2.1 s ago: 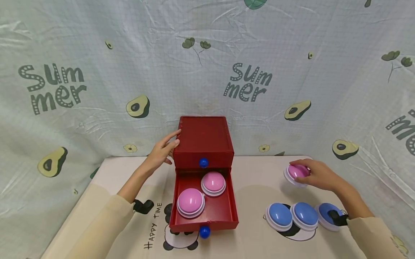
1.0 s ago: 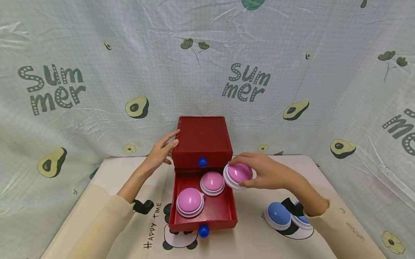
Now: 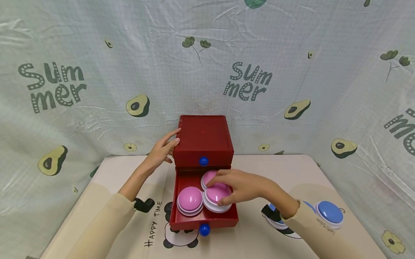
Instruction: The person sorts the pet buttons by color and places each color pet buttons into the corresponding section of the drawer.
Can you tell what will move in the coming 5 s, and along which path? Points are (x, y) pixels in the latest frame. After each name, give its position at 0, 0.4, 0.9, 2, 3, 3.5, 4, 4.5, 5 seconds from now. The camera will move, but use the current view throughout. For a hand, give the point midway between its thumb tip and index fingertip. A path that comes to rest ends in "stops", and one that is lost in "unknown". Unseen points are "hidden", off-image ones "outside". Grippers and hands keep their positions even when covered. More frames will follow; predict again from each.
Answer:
pink pet button: (218, 197) (217, 199) (218, 200) (218, 204) (218, 206) stops
right hand: (210, 196) (209, 200) (210, 200) (212, 206) (212, 205) (211, 204) (203, 230) (199, 239) (197, 236)

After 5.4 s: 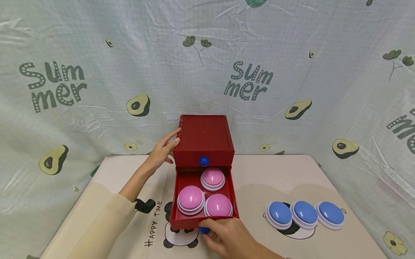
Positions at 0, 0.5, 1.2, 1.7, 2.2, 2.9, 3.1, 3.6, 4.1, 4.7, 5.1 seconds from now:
pink pet button: (219, 206) (218, 201) (216, 191) (216, 184) (216, 177) hidden hidden hidden hidden hidden hidden
red drawer with blue knob: (204, 199) (204, 194) (203, 187) (203, 183) (204, 180) (203, 176) (204, 174) stops
red drawer with blue knob: hidden hidden hidden hidden hidden (201, 186) (201, 186) (201, 186) (203, 185) (203, 189) (203, 196)
right hand: (198, 234) (197, 226) (197, 212) (197, 204) (198, 195) (198, 184) (198, 180) (199, 186) (198, 191) (198, 198) (197, 216)

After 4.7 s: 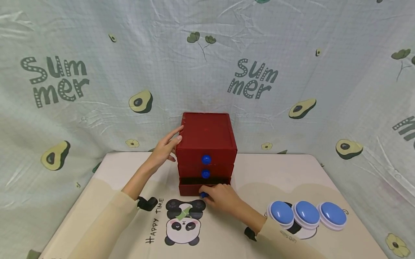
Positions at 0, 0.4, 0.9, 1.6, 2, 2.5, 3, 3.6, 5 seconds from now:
red drawer with blue knob: (205, 187) (205, 195) (205, 203) (205, 210) stops
blue pet button: (281, 214) (281, 214) (281, 214) (281, 214) (281, 214) (281, 214) (281, 214) (281, 214) (275, 205)
right hand: (199, 196) (199, 214) (198, 231) (198, 245) (197, 246) (214, 221) (262, 194) (276, 207) (269, 205)

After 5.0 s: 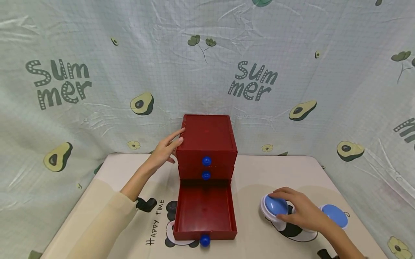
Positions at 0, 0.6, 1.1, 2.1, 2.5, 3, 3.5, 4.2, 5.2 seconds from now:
blue pet button: (275, 206) (245, 196) (205, 202) (191, 213) stops
blue pet button: (307, 216) (307, 216) (307, 216) (307, 216) (307, 216) (307, 216) (307, 216) (306, 215) (292, 209)
right hand: (269, 206) (239, 198) (200, 204) (186, 215) (188, 211) (219, 200) (259, 198) (293, 209) (282, 207)

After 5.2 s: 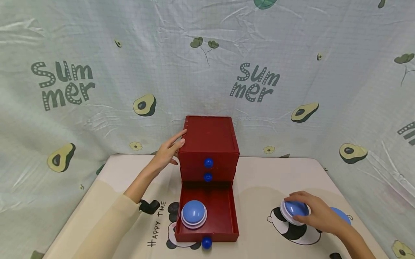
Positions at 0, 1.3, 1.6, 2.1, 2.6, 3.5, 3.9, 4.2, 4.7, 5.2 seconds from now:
blue pet button: (295, 211) (216, 199) stops
blue pet button: (340, 216) (340, 216) (340, 216) (340, 216) (340, 216) (340, 216) (335, 220) (335, 221) (332, 219) (296, 203)
right hand: (284, 209) (209, 202) (208, 201) (209, 201) (219, 196) (302, 199) (317, 214) (323, 217) (321, 215) (284, 201)

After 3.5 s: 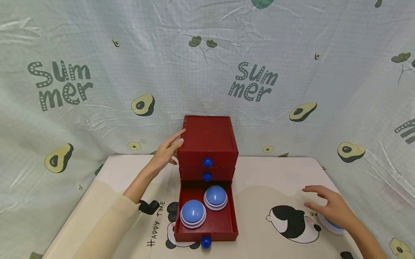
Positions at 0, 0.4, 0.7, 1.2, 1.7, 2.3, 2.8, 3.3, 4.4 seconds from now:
blue pet button: (334, 222) (333, 218) (333, 218) (330, 217) (294, 201) (239, 197) (216, 217) (216, 220) (217, 221)
right hand: (300, 198) (315, 212) (321, 215) (319, 213) (282, 199) (229, 201) (206, 219) (208, 224) (204, 230)

